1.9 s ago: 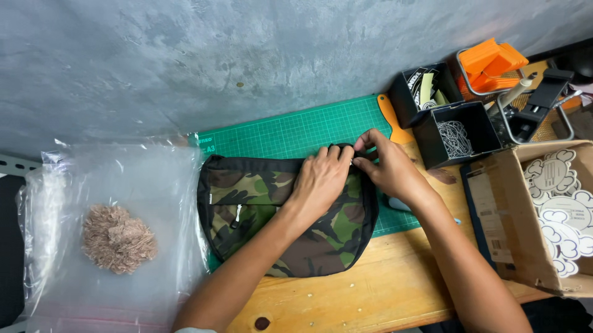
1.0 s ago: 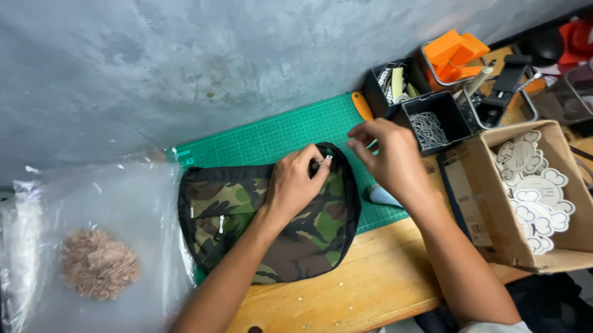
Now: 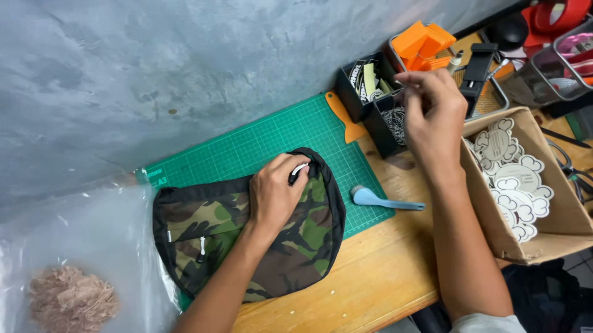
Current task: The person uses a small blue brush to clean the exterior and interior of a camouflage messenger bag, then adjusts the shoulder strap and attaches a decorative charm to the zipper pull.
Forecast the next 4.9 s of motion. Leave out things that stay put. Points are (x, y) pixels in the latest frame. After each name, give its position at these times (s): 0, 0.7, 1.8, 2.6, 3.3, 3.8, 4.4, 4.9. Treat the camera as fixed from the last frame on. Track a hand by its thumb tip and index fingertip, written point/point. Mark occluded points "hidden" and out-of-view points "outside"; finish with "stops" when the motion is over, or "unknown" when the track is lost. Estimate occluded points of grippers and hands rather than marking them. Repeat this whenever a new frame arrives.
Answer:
short metal ball chain: (402, 91) (416, 103) (393, 106) (308, 159) (308, 164) hidden hidden (307, 158)
left hand: (305, 170)/(310, 161) (306, 165)/(305, 163) (303, 163)/(303, 163) (299, 169)/(301, 160) (299, 170)/(298, 167) (297, 169)/(299, 164) (291, 165)/(299, 167) (301, 164)/(299, 163)
right hand: (414, 89)/(397, 79) (438, 87)/(443, 50) (398, 87)/(387, 81) (313, 157)/(308, 157) (315, 160)/(301, 143) stops

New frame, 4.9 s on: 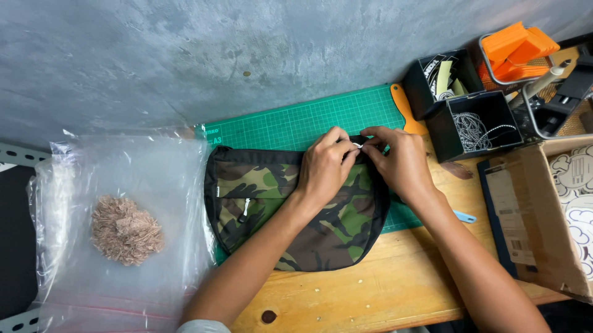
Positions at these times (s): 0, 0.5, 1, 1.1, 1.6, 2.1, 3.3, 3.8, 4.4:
short metal ball chain: (361, 146) (362, 145) (366, 146) (369, 147) (370, 155) hidden (395, 167) (386, 159) (376, 151)
left hand: (355, 151)/(353, 150) (357, 155)/(355, 154) (357, 155)/(350, 155) (357, 156)/(350, 156) (371, 155)/(367, 153) (371, 158)/(377, 158) (382, 166)/(384, 166) (368, 153)/(376, 150) (367, 152)/(371, 148)
right hand: (367, 150)/(361, 134) (370, 150)/(363, 134) (376, 146)/(371, 137) (383, 144)/(379, 137) (374, 156)/(371, 152) (373, 156)/(375, 157) outside (433, 184)/(431, 182) (411, 161)/(402, 154)

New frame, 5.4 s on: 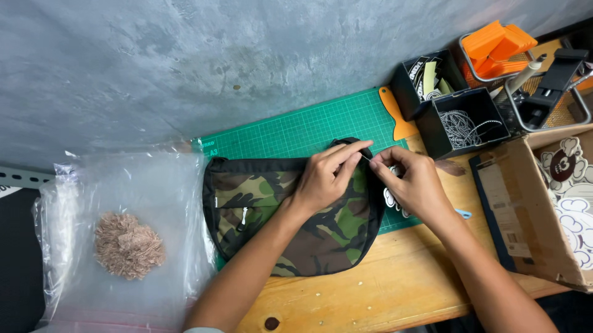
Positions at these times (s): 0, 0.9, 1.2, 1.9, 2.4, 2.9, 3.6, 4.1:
short metal ball chain: (365, 156) (361, 154) (364, 157) (369, 163) (373, 167) (374, 167) (366, 165) (359, 164)
skull-and-crossbones tag: (397, 190) (389, 165) (381, 165) (382, 168) (375, 170) (383, 171) (382, 171) (363, 181)
left hand: (360, 151)/(374, 141) (360, 156)/(358, 167) (361, 165)/(366, 166) (362, 167)/(364, 167) (366, 166)/(361, 170) (367, 169)/(368, 168) (361, 170)/(367, 170) (350, 150)/(360, 139)
right hand: (375, 167)/(374, 165) (397, 160)/(393, 128) (392, 159)/(392, 129) (391, 160)/(390, 140) (378, 168)/(380, 159) (382, 166)/(380, 159) (374, 168)/(376, 161) (366, 171)/(370, 168)

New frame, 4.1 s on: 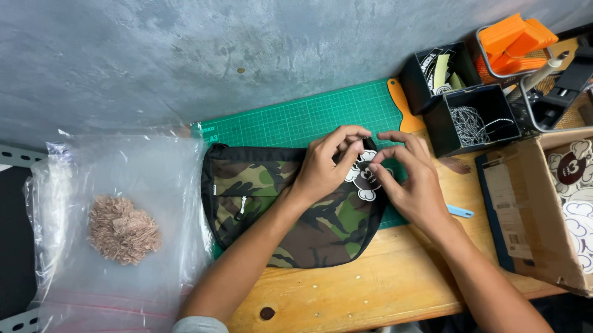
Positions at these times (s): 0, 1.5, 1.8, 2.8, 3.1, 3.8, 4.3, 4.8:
short metal ball chain: (365, 157) (365, 147) (370, 145) (360, 151) (359, 149) (361, 148) stops
skull-and-crossbones tag: (368, 175) (370, 170) (370, 169) (367, 168) (367, 167) (370, 167) (373, 165) (376, 162)
left hand: (357, 143)/(368, 132) (362, 151)/(369, 136) (365, 143)/(374, 143) (357, 149)/(354, 150) (355, 148)/(355, 150) (355, 150)/(360, 149) (357, 147)/(361, 148) (358, 145)/(363, 140)
right hand: (372, 165)/(376, 162) (371, 141)/(368, 141) (371, 141)/(371, 143) (363, 153)/(362, 151) (364, 148)/(360, 147) (367, 146)/(364, 148) (364, 147)/(364, 148) (370, 147)/(372, 149)

